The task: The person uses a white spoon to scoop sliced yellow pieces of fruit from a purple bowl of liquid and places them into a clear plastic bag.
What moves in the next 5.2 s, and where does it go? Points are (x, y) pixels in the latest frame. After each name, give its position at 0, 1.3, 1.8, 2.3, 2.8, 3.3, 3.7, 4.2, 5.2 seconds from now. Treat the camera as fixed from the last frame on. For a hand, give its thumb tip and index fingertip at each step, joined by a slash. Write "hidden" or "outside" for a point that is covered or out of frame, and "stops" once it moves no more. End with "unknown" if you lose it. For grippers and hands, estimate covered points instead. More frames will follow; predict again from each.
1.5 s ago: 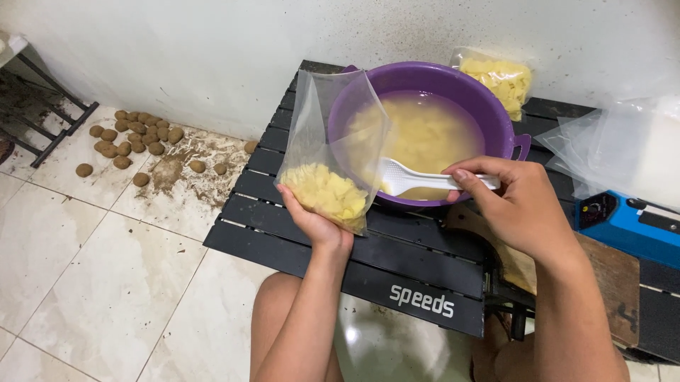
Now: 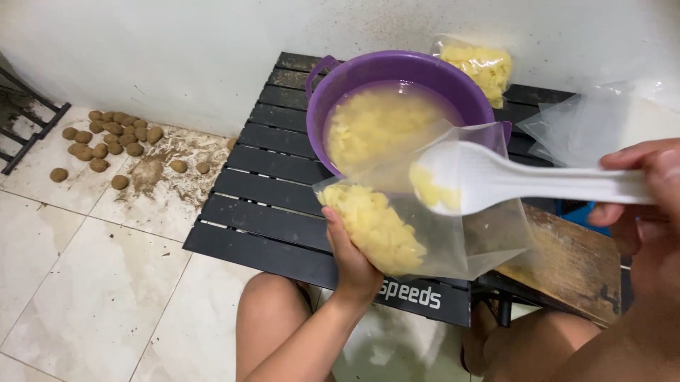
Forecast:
white plastic spoon: (523, 181) (586, 250) (579, 258) (569, 236) (489, 148) (440, 110) (427, 106) (418, 110) (426, 139)
open clear plastic bag of yellow slices: (420, 212) (519, 278) (521, 294) (495, 277) (362, 154) (367, 88) (361, 81) (358, 93) (371, 116)
left hand: (324, 214)/(360, 192) (432, 285)/(482, 252) (421, 262)/(475, 262) (410, 277)/(423, 213) (334, 194)/(289, 166) (343, 111)/(310, 80) (339, 99)/(303, 67) (337, 109)/(304, 77) (335, 133)/(312, 89)
right hand: (673, 158)/(618, 157) (647, 236)/(615, 237) (627, 242)/(633, 221) outside/(645, 184) (579, 127)/(576, 132) (517, 88)/(508, 96) (494, 86)/(484, 94) (480, 91)/(471, 97) (483, 134)/(483, 118)

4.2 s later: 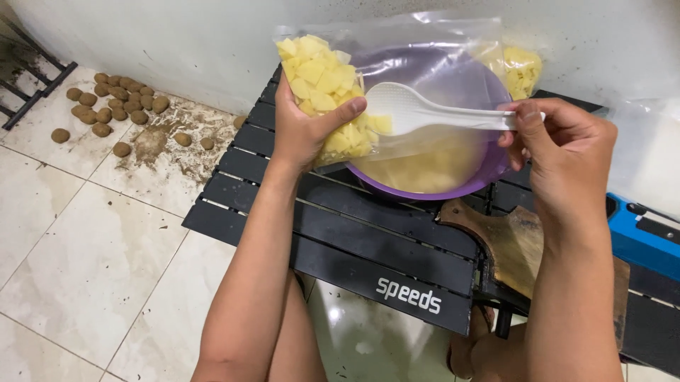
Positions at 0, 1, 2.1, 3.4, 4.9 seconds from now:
white plastic spoon: (446, 116) (450, 147) (435, 142) (423, 141) (500, 231)
open clear plastic bag of yellow slices: (385, 90) (396, 117) (376, 103) (371, 107) (412, 262)
left hand: (360, 105)/(328, 67) (355, 131)/(335, 81) (355, 127)/(317, 71) (354, 131)/(316, 67) (337, 253)/(374, 226)
right hand: (519, 102)/(507, 107) (514, 149)/(516, 132) (495, 151)/(493, 132) (484, 150)/(481, 130) (623, 236)/(633, 202)

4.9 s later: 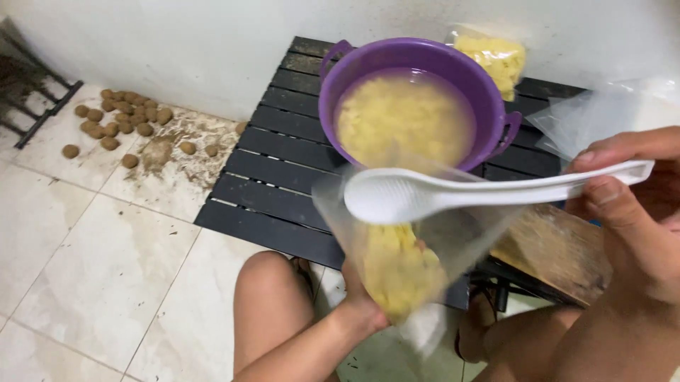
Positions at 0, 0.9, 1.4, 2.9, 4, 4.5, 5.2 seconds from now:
white plastic spoon: (484, 193) (613, 239) (554, 249) (439, 124) (425, 127) (436, 124) (442, 131)
open clear plastic bag of yellow slices: (409, 236) (490, 249) (493, 242) (285, 121) (290, 127) (299, 131) (289, 130)
left hand: (338, 230)/(371, 206) (410, 235)/(481, 251) (425, 249)/(475, 247) (273, 153)/(314, 133) (263, 163)/(298, 141) (267, 162)/(302, 140) (264, 166)/(304, 146)
right hand: (593, 184)/(600, 153) outside (628, 201)/(615, 186) (459, 115)/(460, 123) (437, 131)/(434, 127) (462, 122)/(459, 116) (465, 133)/(465, 127)

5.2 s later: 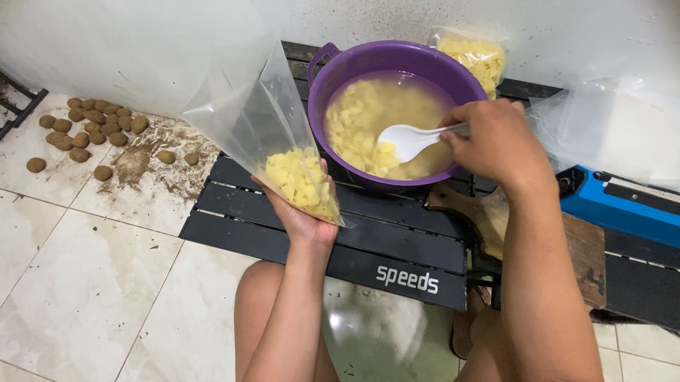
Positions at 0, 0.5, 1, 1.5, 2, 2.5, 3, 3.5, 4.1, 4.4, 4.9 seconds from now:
white plastic spoon: (428, 136) (427, 146) (434, 135) (419, 145) (408, 143) (399, 135) (388, 138) (412, 139) (436, 137) (435, 140) (443, 129)
open clear plastic bag of yellow slices: (274, 138) (277, 137) (291, 129) (294, 134) (294, 135) (286, 131) (283, 133) (288, 134) (299, 132) (300, 133) (308, 137)
left hand: (250, 176)/(290, 154) (252, 172)/(292, 152) (260, 170)/(299, 152) (264, 170)/(305, 158) (263, 166)/(301, 158) (261, 166)/(299, 157) (259, 168)/(294, 155) (259, 166)/(295, 154) (260, 171)/(293, 148) (263, 170)/(293, 147) (271, 172)/(300, 148)
right hand: (451, 138)/(449, 132) (451, 141)/(450, 144) (460, 130)/(457, 134) (436, 146)/(430, 140) (427, 147)/(424, 137) (409, 144)/(415, 138) (404, 145)/(397, 137) (432, 143)/(430, 132) (465, 142)/(460, 126) (462, 144)/(453, 132) (468, 136)/(462, 117)

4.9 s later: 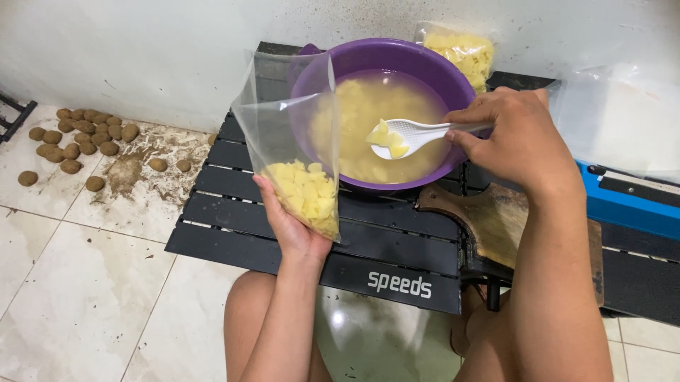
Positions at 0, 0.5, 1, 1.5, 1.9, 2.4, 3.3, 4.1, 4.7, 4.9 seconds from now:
white plastic spoon: (430, 131) (435, 128) (446, 121) (465, 120) (480, 116) (508, 86) (510, 67) (446, 162) (509, 58) (442, 90)
open clear plastic bag of yellow slices: (293, 144) (297, 145) (294, 146) (293, 156) (294, 163) (313, 164) (351, 179) (379, 203) (349, 188) (324, 174)
left hand: (256, 182)/(286, 155) (258, 181)/(290, 158) (272, 177)/(301, 156) (286, 181)/(312, 162) (288, 187)/(314, 165) (302, 189)/(327, 165) (309, 204)/(343, 184) (332, 216)/(363, 203) (305, 210)/(339, 183) (282, 204)/(316, 169)
right hand: (456, 137)/(450, 117) (460, 135)/(453, 118) (470, 130)/(463, 113) (488, 128)/(480, 108) (507, 130)/(504, 110) (535, 99)/(541, 89) (562, 65)/(589, 49) (465, 165)/(475, 145) (566, 52)/(559, 49) (469, 93)/(460, 83)

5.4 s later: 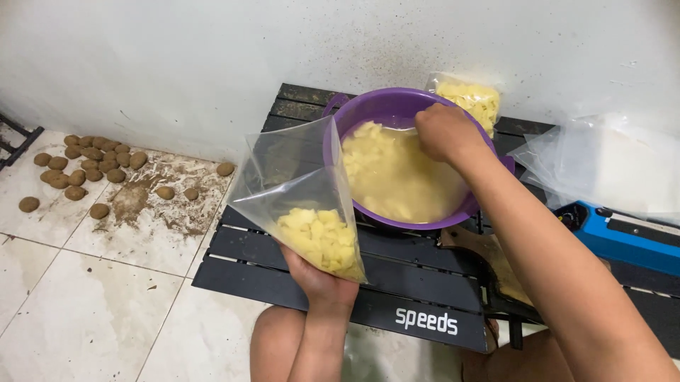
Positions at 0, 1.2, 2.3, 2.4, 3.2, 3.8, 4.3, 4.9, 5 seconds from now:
white plastic spoon: (409, 129) (451, 166) (436, 134) (435, 137) (423, 199) (460, 208) (480, 194) (521, 180) (525, 180)
open clear plastic bag of yellow slices: (304, 199) (318, 196) (324, 197) (323, 197) (300, 192) (339, 181) (343, 187) (355, 194) (356, 194)
left hand: (270, 230)/(295, 199) (291, 225)/(312, 199) (298, 231)/(320, 206) (297, 231)/(319, 206) (274, 235)/(302, 195) (296, 243)/(329, 200) (314, 231)/(333, 204) (321, 226)/(340, 201) (323, 225)/(340, 203)
right hand: (432, 134)/(431, 133) (471, 162)/(477, 155) (462, 136)/(466, 141) (463, 143)/(468, 147) (437, 192)/(440, 200) (475, 211)/(475, 205) (498, 178)/(497, 183) (548, 161)/(543, 172) (552, 162)/(546, 172)

